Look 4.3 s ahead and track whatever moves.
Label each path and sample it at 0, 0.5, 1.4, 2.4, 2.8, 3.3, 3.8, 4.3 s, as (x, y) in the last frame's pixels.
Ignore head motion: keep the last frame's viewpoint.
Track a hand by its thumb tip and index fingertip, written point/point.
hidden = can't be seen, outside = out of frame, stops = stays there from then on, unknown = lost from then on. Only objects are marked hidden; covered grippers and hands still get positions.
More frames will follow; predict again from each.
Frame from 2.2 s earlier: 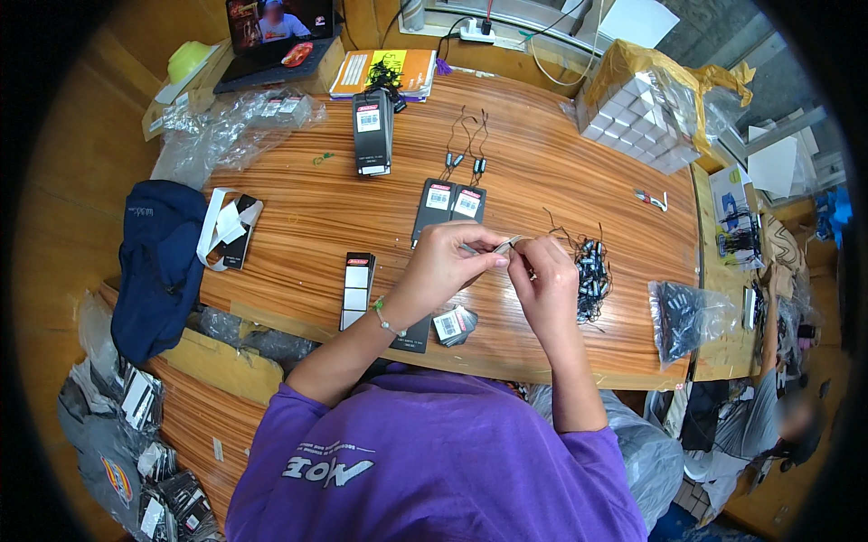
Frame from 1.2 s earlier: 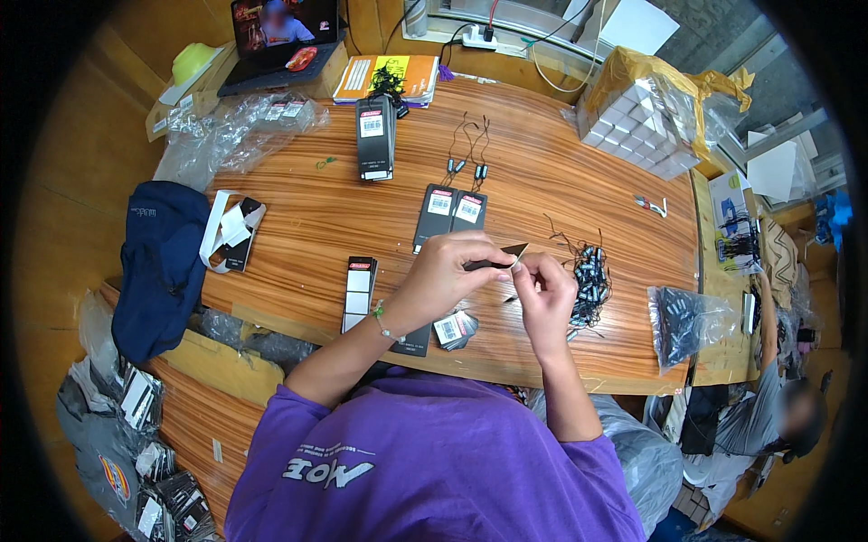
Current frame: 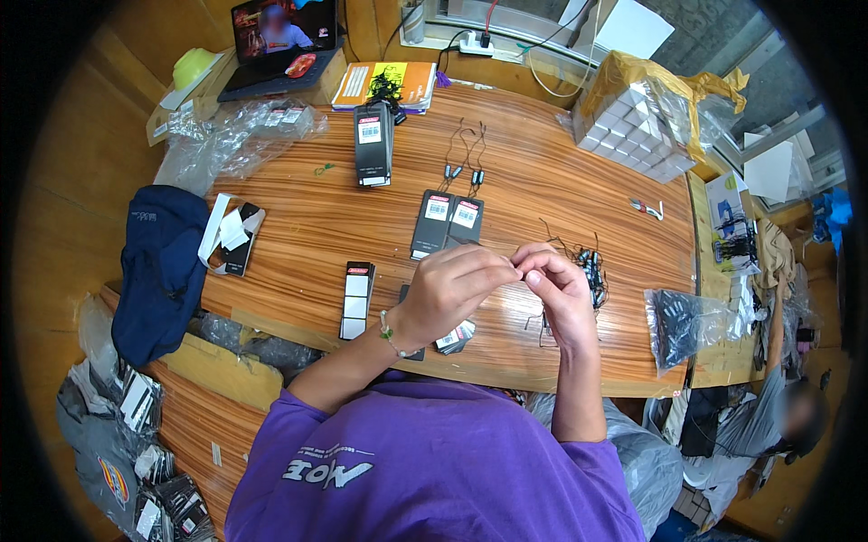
black hang tag with barcode label: (513, 268) (504, 277) hidden (495, 273) (488, 271) (497, 270) (508, 268) (486, 244)
black string with seal: (506, 291) (518, 276) (543, 269) (503, 238) (503, 273) (513, 248) (505, 262) (488, 239)
narrow tag with white squares: (355, 299) (355, 299) (362, 290) (459, 250) (457, 237) (455, 220) (468, 254) (479, 283)
left hand: (498, 280)/(514, 268) (503, 277)/(512, 257) (368, 275)/(362, 251) (488, 248)/(490, 235) (494, 251)/(497, 240) (484, 258)/(492, 252) (490, 265)/(487, 252) (490, 248)/(485, 232)
right hand: (525, 276)/(522, 272) (606, 240)/(601, 234) (561, 256)/(562, 256) (509, 240)/(518, 233) (514, 238)/(521, 225) (555, 221)/(550, 222) (595, 213)/(584, 212) (553, 232)/(545, 216)

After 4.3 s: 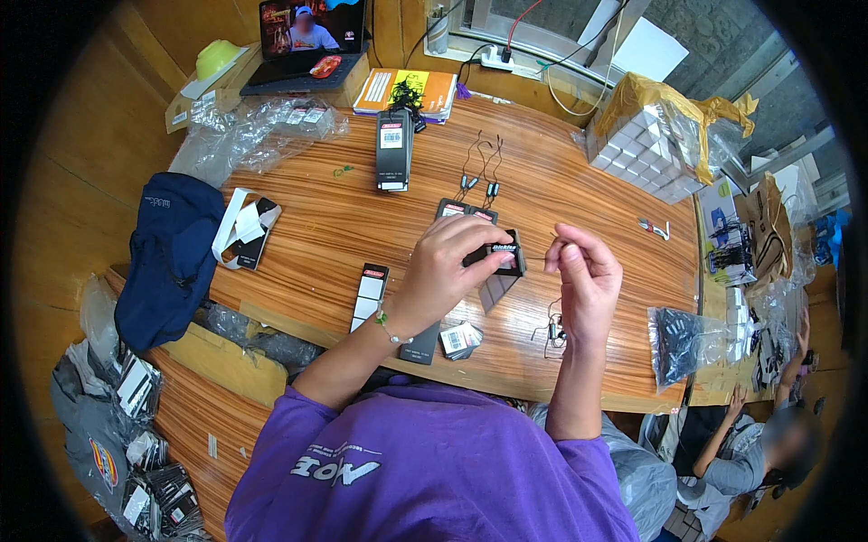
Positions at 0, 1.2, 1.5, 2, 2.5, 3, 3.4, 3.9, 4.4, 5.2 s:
black hang tag with barcode label: (502, 253) (492, 285) (492, 303) (518, 272) (481, 250) (478, 248) (486, 245) (473, 246) (446, 229) (444, 232)
black string with seal: (505, 248) (515, 275) (512, 282) (552, 218) (526, 198) (496, 189) (494, 200) (500, 182) (477, 169) (465, 180)
left hand: (505, 257)/(502, 241) (507, 268)/(507, 268) (507, 273)/(507, 272) (523, 282)/(519, 236) (482, 241)/(488, 213) (477, 227)/(480, 209) (511, 242)/(498, 239) (485, 229)/(473, 207) (454, 207)/(452, 190) (440, 208)/(434, 187)
right hand: (567, 244)/(559, 229) (516, 275)/(530, 262) (514, 280)/(518, 272) (553, 229)/(539, 237) (593, 137)/(583, 146) (538, 86)/(527, 98) (546, 86)/(524, 107) (578, 74)/(558, 90) (528, 81)/(515, 90) (479, 117)/(472, 124)

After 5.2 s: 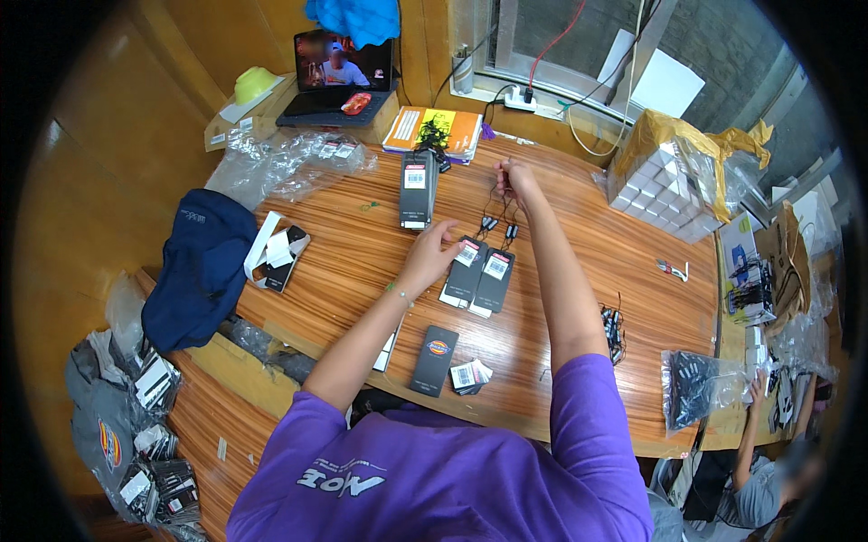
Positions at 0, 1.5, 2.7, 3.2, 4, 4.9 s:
stack of small barcode tags: (469, 377) (464, 383) (458, 356) (458, 353) (457, 363) (473, 361)
left hand: (461, 248)/(456, 227) (440, 381)/(438, 373) (484, 352)/(503, 328) (475, 338)/(493, 348) (475, 349)/(505, 329) (454, 339)/(450, 294)
right hand: (503, 158)/(496, 165) (472, 391)/(488, 363) (472, 376)/(497, 344) (469, 375)/(489, 358) (466, 389)/(485, 368) (482, 384)/(496, 362)

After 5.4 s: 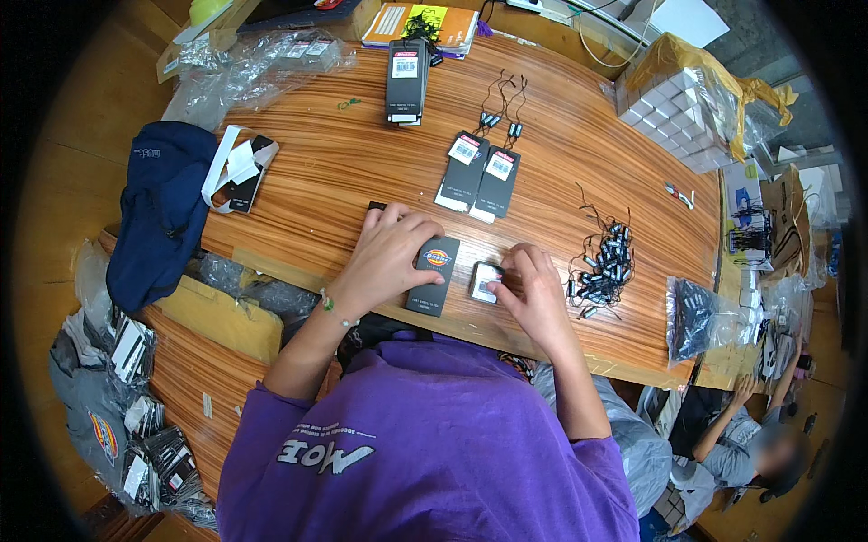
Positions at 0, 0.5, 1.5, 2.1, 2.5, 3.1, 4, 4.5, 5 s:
black hang tag with logo: (431, 275) (437, 270) (489, 275) (570, 283) (542, 259) (526, 307) (506, 224) (517, 212) (533, 215)
black string with seal: hidden hidden hidden (590, 270) (628, 259) (534, 246) (538, 231) (515, 216) (521, 219)
left hand: (439, 278)/(440, 226) (439, 271)/(445, 224) (465, 265)/(461, 246) (562, 277)/(569, 267) (523, 252)/(527, 240) (514, 295)/(524, 279) (490, 220)/(489, 201) (498, 215)/(495, 195) (507, 222)/(504, 209)
right hand: (491, 292)/(507, 267) (497, 281)/(504, 259) (594, 260)/(600, 256) (594, 255)/(588, 238) (635, 257)/(633, 246) (551, 238)/(525, 237) (548, 239)/(542, 241) (520, 229)/(524, 228) (526, 228)/(527, 230)

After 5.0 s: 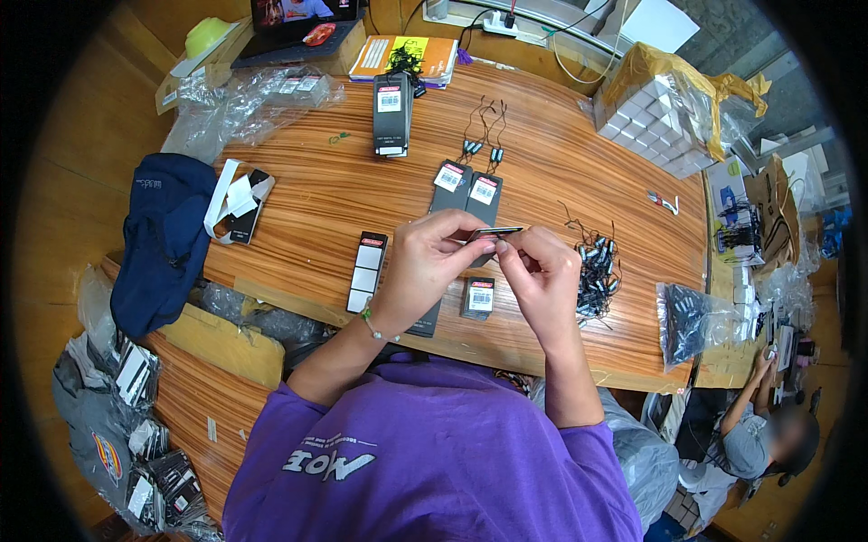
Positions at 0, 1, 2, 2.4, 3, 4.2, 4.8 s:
black hang tag with logo: (492, 236) (504, 241) (506, 245) (563, 256) (539, 265) (527, 261) (555, 238)
black string with seal: (500, 240) hidden (530, 233) (576, 252) (534, 249) (529, 242) (576, 194)
narrow tag with white squares: (366, 272) (366, 272) (366, 272) (366, 272) (434, 235) (508, 201) (540, 196)
left hand: (487, 244)/(484, 233) (493, 257)/(495, 244) (497, 257)/(503, 242) (374, 249)/(373, 217) (435, 221)/(432, 201) (531, 236)/(540, 224) (529, 210)/(535, 202)
right hand: (505, 249)/(507, 250) (505, 249)/(502, 249) (599, 205)/(590, 205) (610, 227)/(604, 220) (550, 240)/(559, 222) (553, 225)/(548, 207) (637, 187)/(633, 181)

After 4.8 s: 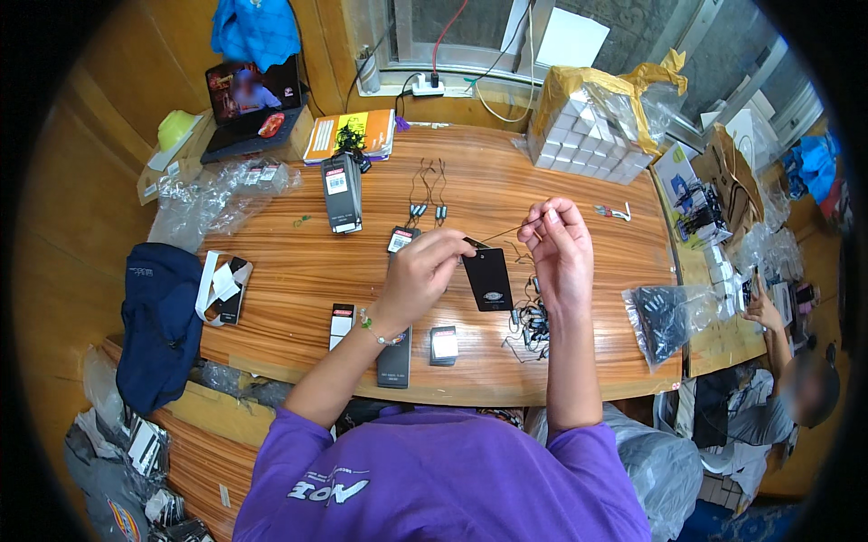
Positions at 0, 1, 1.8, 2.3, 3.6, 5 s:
black hang tag with logo: (488, 278) (402, 347) (344, 372) (364, 350) (384, 370) (369, 369)
black string with seal: (499, 234) (392, 302) (315, 322) (339, 301) (359, 320) (346, 320)
narrow tag with white squares: (468, 244) (386, 338) (330, 370) (344, 348) (367, 368) (355, 366)
small thread snips: (613, 211) (616, 217) (602, 232) stops
plastic-wrapped pack of white boxes with yellow tape: (595, 125) (595, 125) (608, 144) (681, 216) (671, 220) (679, 229)
left hand: (464, 258)/(466, 251) (386, 299)/(384, 286) (321, 330)/(316, 315) (341, 310)/(337, 294) (363, 329)/(357, 311) (346, 325)/(341, 309)
right hand: (552, 211)/(549, 207) (586, 209)/(607, 203) (699, 156)/(697, 155) (762, 232)/(762, 234) (689, 216)/(687, 221) (758, 319)/(756, 324)

